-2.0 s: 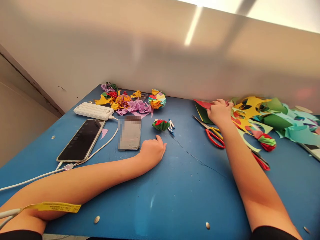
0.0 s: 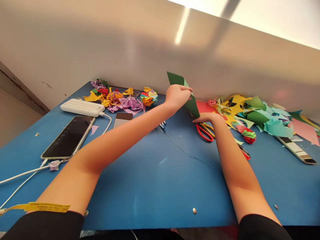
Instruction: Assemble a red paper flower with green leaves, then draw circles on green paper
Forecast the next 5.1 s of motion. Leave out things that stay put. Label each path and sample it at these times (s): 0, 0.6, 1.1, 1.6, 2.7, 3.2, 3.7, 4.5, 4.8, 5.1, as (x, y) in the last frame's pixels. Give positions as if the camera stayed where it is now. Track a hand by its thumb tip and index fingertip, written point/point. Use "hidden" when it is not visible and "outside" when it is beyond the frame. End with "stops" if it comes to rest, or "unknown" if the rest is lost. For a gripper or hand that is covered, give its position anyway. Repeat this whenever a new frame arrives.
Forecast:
green paper sheet: (184, 93) (174, 159) (176, 172) (177, 182) (170, 192) (174, 171) stops
silver and blue drawing compass: (163, 125) (163, 125) (163, 125) (163, 125) (163, 125) (163, 125) (167, 118) (134, 137) stops
left hand: (189, 92)/(193, 91) (132, 178)/(140, 168) unknown

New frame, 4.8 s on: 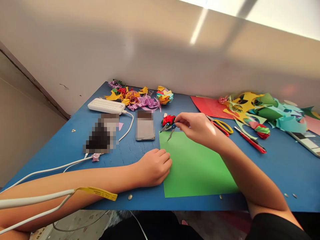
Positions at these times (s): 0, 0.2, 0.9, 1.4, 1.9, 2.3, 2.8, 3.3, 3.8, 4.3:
silver and blue drawing compass: (170, 129) (170, 129) (170, 131) (169, 132) (167, 131) (169, 127) (167, 135) (166, 135) (165, 130) (171, 128)
right hand: (178, 123)/(175, 124) (177, 122)/(174, 123) (180, 124)/(176, 124) (177, 126)/(172, 125) (175, 123)/(171, 124) (176, 120)/(173, 121) (177, 125)/(170, 126) (175, 124)/(169, 125) (174, 121)/(170, 122) (179, 119)/(177, 121)

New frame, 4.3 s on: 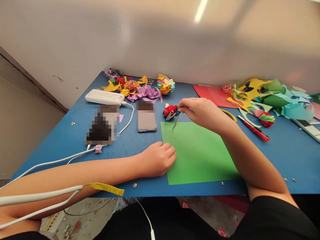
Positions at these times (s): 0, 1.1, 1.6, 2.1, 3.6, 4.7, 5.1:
green paper sheet: (198, 151) (198, 151) (198, 151) (206, 158) (200, 152) stops
silver and blue drawing compass: (175, 117) (201, 109) (191, 109) stops
small white eraser: (167, 105) (167, 105) (167, 105) (167, 105) (180, 99) (167, 118) (162, 123)
left hand: (172, 159)/(168, 159) (175, 166)/(175, 161) (175, 167)/(175, 161) (175, 168)/(175, 160) (175, 167)/(173, 162) (172, 164)/(174, 153) (172, 164)/(174, 154)
right hand: (181, 108)/(180, 110) (203, 104)/(202, 105) (197, 112)/(199, 117) (203, 134)/(212, 135) (181, 99)/(180, 110) (170, 122)/(165, 124) (167, 125)/(164, 126)

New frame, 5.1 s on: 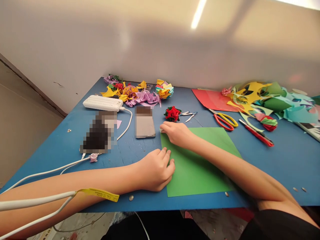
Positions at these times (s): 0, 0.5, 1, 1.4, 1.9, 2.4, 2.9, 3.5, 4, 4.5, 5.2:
silver and blue drawing compass: (190, 115) (190, 115) (190, 115) (190, 115) (190, 116) (190, 116) (190, 118) (194, 106) (174, 129) (171, 133) (171, 131)
small white eraser: (162, 129) (163, 141) (165, 142) (161, 126) (171, 124) stops
left hand: (171, 174)/(173, 162) (171, 174)/(174, 162) (171, 174)/(173, 162) (172, 174)/(173, 162) (171, 169)/(172, 162) (170, 168)/(170, 163) (170, 174)/(172, 169) stops
right hand: (166, 131)/(163, 133) (166, 139)/(166, 142) (170, 142)/(170, 145) (164, 127)/(162, 128) (182, 118)/(182, 120) (195, 116)/(194, 113) (196, 118)/(196, 116) (205, 103)/(204, 103) (186, 119)/(179, 120) (179, 123)/(174, 123) (180, 122)/(174, 120)

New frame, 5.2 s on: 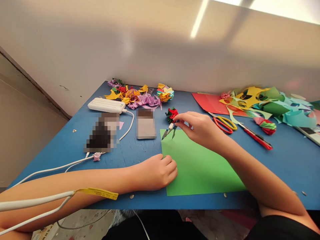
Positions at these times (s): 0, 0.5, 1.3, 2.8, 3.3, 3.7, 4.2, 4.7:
silver and blue drawing compass: (170, 131) (171, 133) (169, 135) (178, 127) (183, 136) (178, 140) (173, 132) (168, 130)
right hand: (179, 123)/(174, 121) (178, 125)/(172, 124) (174, 124)/(168, 124) (184, 119)/(185, 122) (190, 131)/(194, 138) (177, 130)/(185, 137) (171, 122)/(184, 128) (167, 122)/(178, 128)

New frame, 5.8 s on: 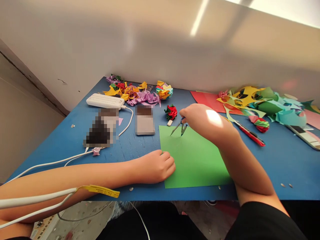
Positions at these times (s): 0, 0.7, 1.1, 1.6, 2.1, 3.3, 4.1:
silver and blue drawing compass: (181, 127) (176, 123) (180, 125) (180, 130) (181, 131) (183, 147) (178, 156)
left hand: (169, 169)/(168, 166) (169, 169)/(168, 166) (170, 168)/(168, 165) (170, 169)/(168, 166) (170, 168)/(168, 166) (177, 204)/(175, 186) (175, 206)/(175, 188)
right hand: (183, 119)/(187, 122) (188, 116)/(188, 119) (192, 121)/(197, 122) (187, 126)/(196, 128) (183, 127)/(197, 130) (198, 137)/(196, 138) (192, 150)/(189, 149)

